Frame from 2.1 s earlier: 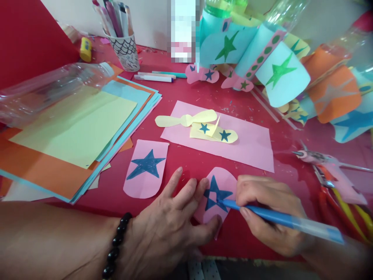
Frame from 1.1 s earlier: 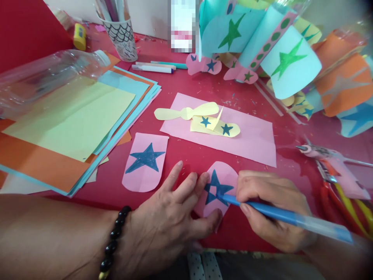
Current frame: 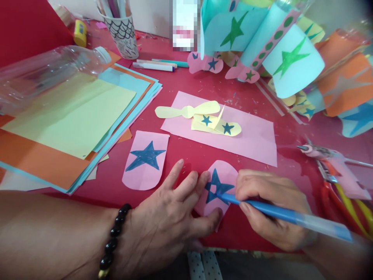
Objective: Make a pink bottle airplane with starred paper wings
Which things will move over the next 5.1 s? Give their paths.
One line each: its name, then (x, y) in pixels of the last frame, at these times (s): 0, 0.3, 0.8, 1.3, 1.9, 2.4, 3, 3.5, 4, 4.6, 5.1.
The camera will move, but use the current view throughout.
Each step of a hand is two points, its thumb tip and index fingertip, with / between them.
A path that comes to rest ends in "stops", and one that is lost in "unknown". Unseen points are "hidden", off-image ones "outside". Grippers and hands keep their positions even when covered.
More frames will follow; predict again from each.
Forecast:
blue marker pen: (283, 215) (283, 208) (284, 211) (282, 208) (280, 214) (279, 207) (282, 215) (279, 208) (279, 208) (278, 214) (276, 207)
right hand: (243, 204)/(241, 207) (242, 197)/(241, 200) (243, 202)/(241, 205) (243, 197)/(240, 200) (241, 204)/(239, 206) (240, 195)/(239, 199) (242, 203)/(239, 207) (241, 198)/(238, 199) (240, 198)/(236, 200) (240, 203)/(236, 204) (239, 196)/(236, 198)

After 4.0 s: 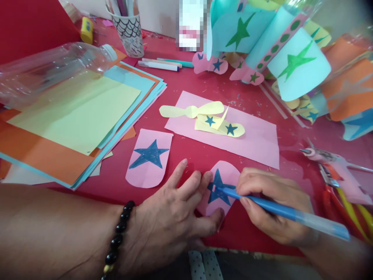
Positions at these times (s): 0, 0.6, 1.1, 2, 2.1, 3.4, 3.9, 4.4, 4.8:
blue marker pen: (283, 210) (281, 215) (279, 209) (281, 212) (281, 214) (292, 219) (296, 215) stops
right hand: (243, 198)/(240, 201) (243, 203)/(240, 205) (242, 197)/(240, 198) (242, 200)/(238, 199) (242, 201)/(239, 201) (248, 205)/(247, 209) (250, 204)/(251, 208) (250, 204)/(251, 209) (251, 201)/(250, 208)

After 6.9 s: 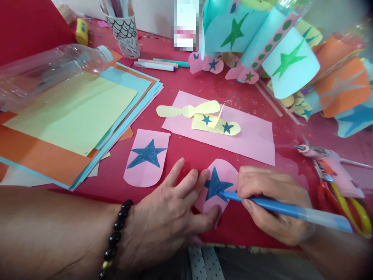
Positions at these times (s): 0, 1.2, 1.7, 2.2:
blue marker pen: (284, 208) (283, 178) (271, 171) (255, 192)
pink paper wing with blue star: (216, 188) (218, 189) (223, 191) (217, 199)
left hand: (204, 233)/(220, 207) (203, 233)/(220, 210) (211, 250)/(225, 225) (199, 259)/(206, 227)
right hand: (244, 202)/(243, 204) (253, 172)/(247, 166) (248, 167)/(236, 153) (243, 191)/(232, 177)

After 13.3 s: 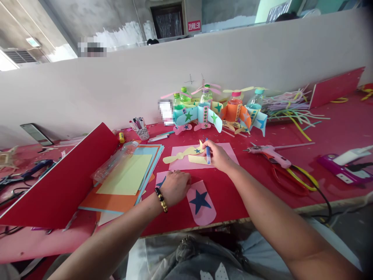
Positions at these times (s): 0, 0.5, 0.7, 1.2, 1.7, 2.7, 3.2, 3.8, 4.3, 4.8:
blue marker pen: (208, 153) (213, 149) (214, 148) (213, 151) (212, 152) (232, 169) (218, 162) (226, 159) (225, 163) (225, 164)
pink paper wing with blue star: (200, 201) (189, 172) (184, 168) stops
small yellow paper strip: (198, 159) (198, 159) (198, 159) (198, 159) (198, 168) (211, 180) (207, 181) stops
left hand: (191, 185)/(189, 180) (181, 162)/(180, 158) (179, 156)/(177, 152) (190, 156)/(188, 152) (195, 167)/(191, 171) (221, 218)/(215, 189) (216, 215)/(209, 189) (212, 209)/(208, 186) (215, 214)/(208, 187) (216, 214)/(208, 187)
right hand: (200, 153)/(199, 148) (204, 147)/(204, 143) (205, 147)/(205, 141) (205, 156)/(205, 148) (203, 161)/(205, 151) (220, 170)/(220, 167) (210, 165)/(205, 162) (213, 169)/(214, 169) (211, 171)/(212, 172) (210, 171)/(211, 172)

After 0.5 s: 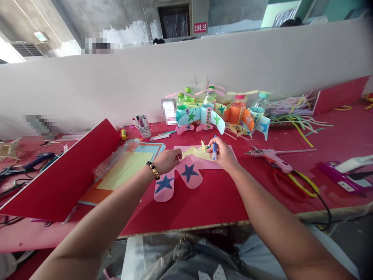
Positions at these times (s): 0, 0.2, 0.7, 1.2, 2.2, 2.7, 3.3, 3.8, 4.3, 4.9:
blue marker pen: (214, 150) (216, 149) (215, 152) (214, 153) (233, 171) (220, 163) (228, 160) (227, 165) stops
pink paper wing with blue star: (189, 172) (184, 168) stops
small yellow paper strip: (202, 156) (202, 156) (202, 156) (200, 169) (211, 181) (207, 182) stops
left hand: (183, 162)/(181, 157) (180, 155)/(179, 151) (191, 156)/(190, 152) (197, 167)/(192, 171) (220, 219)/(215, 190) (215, 216)/(209, 190) (211, 210)/(208, 186) (215, 214)/(208, 188) (215, 215)/(208, 187) (214, 211)/(208, 187)
right hand: (206, 148)/(206, 144) (207, 147)/(207, 142) (206, 156)/(207, 148) (205, 162)/(207, 152) (221, 171)/(222, 168) (212, 166)/(206, 163) (214, 170)/(215, 170) (212, 172)/(213, 173) stops

